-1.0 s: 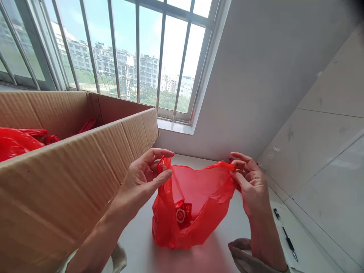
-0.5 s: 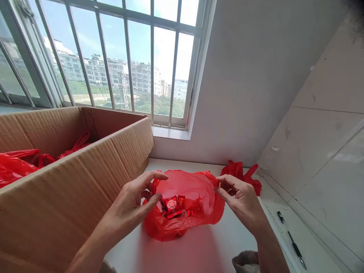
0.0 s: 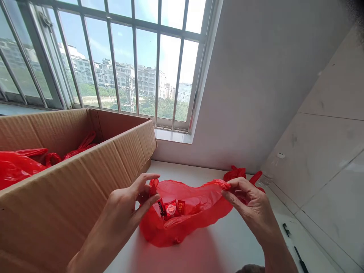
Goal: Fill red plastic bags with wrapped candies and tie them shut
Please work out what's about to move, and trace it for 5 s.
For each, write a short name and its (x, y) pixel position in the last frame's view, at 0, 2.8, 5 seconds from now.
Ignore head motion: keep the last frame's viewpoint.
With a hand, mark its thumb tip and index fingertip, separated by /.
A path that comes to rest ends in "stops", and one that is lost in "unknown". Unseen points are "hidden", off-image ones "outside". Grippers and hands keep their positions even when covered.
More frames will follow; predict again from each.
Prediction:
red plastic bag of candies: (181, 212) (176, 203) (195, 208)
left hand: (160, 194)/(158, 181) (153, 195)/(152, 195) (199, 182)/(200, 200)
right hand: (222, 189)/(221, 191) (218, 191)/(220, 195) (201, 188)/(200, 192)

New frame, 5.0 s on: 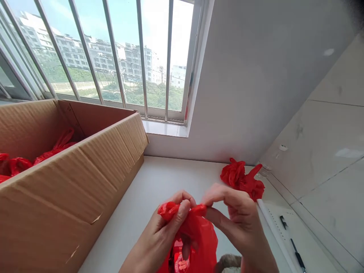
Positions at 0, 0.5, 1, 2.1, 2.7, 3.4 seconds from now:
red plastic bag of candies: (191, 241) (192, 233) (188, 272) (193, 220) (188, 212) (181, 229)
left hand: (196, 201)/(197, 222) (192, 227)/(184, 241) (171, 213)/(186, 225) (163, 210)/(151, 220) (147, 219)/(140, 230) (142, 217)/(145, 210)
right hand: (198, 211)/(198, 217) (192, 265)/(184, 190) (196, 207)/(190, 209) (222, 175)/(221, 180) (220, 178)/(220, 183) (223, 192)/(224, 186)

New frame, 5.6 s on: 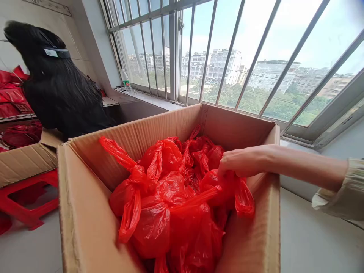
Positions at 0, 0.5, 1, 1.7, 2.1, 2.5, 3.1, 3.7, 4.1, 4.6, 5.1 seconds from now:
red plastic bag of candies: (223, 190) (223, 189) (235, 175) hidden hidden hidden hidden hidden hidden hidden hidden
right hand: (236, 168)/(231, 184) (240, 168)/(233, 185) (248, 158)/(236, 166) outside outside outside outside outside outside outside outside

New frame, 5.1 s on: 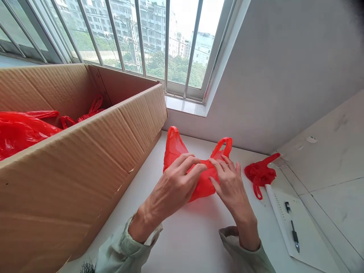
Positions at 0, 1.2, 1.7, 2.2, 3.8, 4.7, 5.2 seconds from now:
red plastic bag of candies: (196, 173) (196, 190) (200, 189) stops
dark red candy packet with gold lettering: hidden (200, 186) (200, 186) (197, 189) (194, 183) (198, 181) (200, 178)
left hand: (198, 173)/(206, 173) (177, 207)/(190, 186) (178, 199)/(178, 212) (182, 186)/(185, 192) (188, 184)/(189, 189) (199, 188)/(202, 186) (200, 190)/(199, 190)
right hand: (218, 174)/(209, 166) (209, 202)/(212, 183) (217, 192)/(218, 170) (227, 225)/(198, 201) (201, 183)/(200, 185) (209, 177)/(208, 178) (206, 186)/(208, 188)

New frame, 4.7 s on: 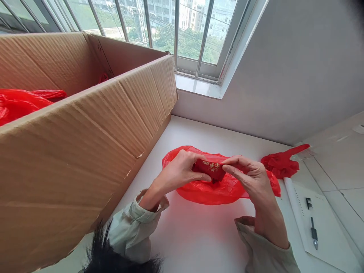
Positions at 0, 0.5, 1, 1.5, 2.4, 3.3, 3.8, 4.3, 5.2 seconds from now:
red plastic bag of candies: (212, 180) (212, 180) (212, 180) (212, 180) (211, 179) (208, 179) (207, 172) (207, 175) (210, 177)
dark red candy packet with gold lettering: (209, 168) (212, 166) (209, 165) (209, 167) (209, 169) (208, 170) (199, 167) hidden hidden
left hand: (211, 177)/(215, 175) (213, 179)/(212, 179) (213, 175)/(212, 173) (210, 173)/(213, 173) (198, 171)/(199, 175) (197, 167)/(195, 172) (190, 168)/(190, 177) (195, 169)/(197, 178) (205, 179)/(210, 181)
right hand: (224, 165)/(223, 166) (220, 175)/(222, 177) (217, 172)/(216, 167) (218, 169)/(215, 169) (231, 172)/(231, 178) (224, 174)/(227, 182) (205, 169)/(207, 176) (220, 177)/(214, 181) unknown

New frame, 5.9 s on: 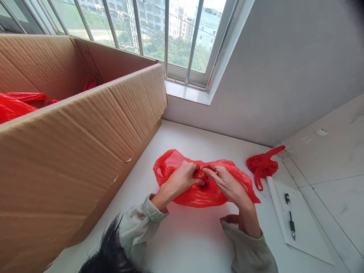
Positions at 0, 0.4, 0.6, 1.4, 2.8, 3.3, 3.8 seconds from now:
left hand: (203, 183)/(193, 179) (202, 183)/(193, 181) (203, 185)/(194, 182) (188, 177)/(192, 184) (203, 178)/(205, 174) (199, 179)/(200, 178) (204, 174)/(204, 175)
right hand: (206, 170)/(204, 178) (204, 176)/(209, 180) (204, 175)/(209, 181) (206, 183)/(201, 181) (208, 171)/(208, 175) (210, 175)/(209, 173) (216, 169)/(210, 175)

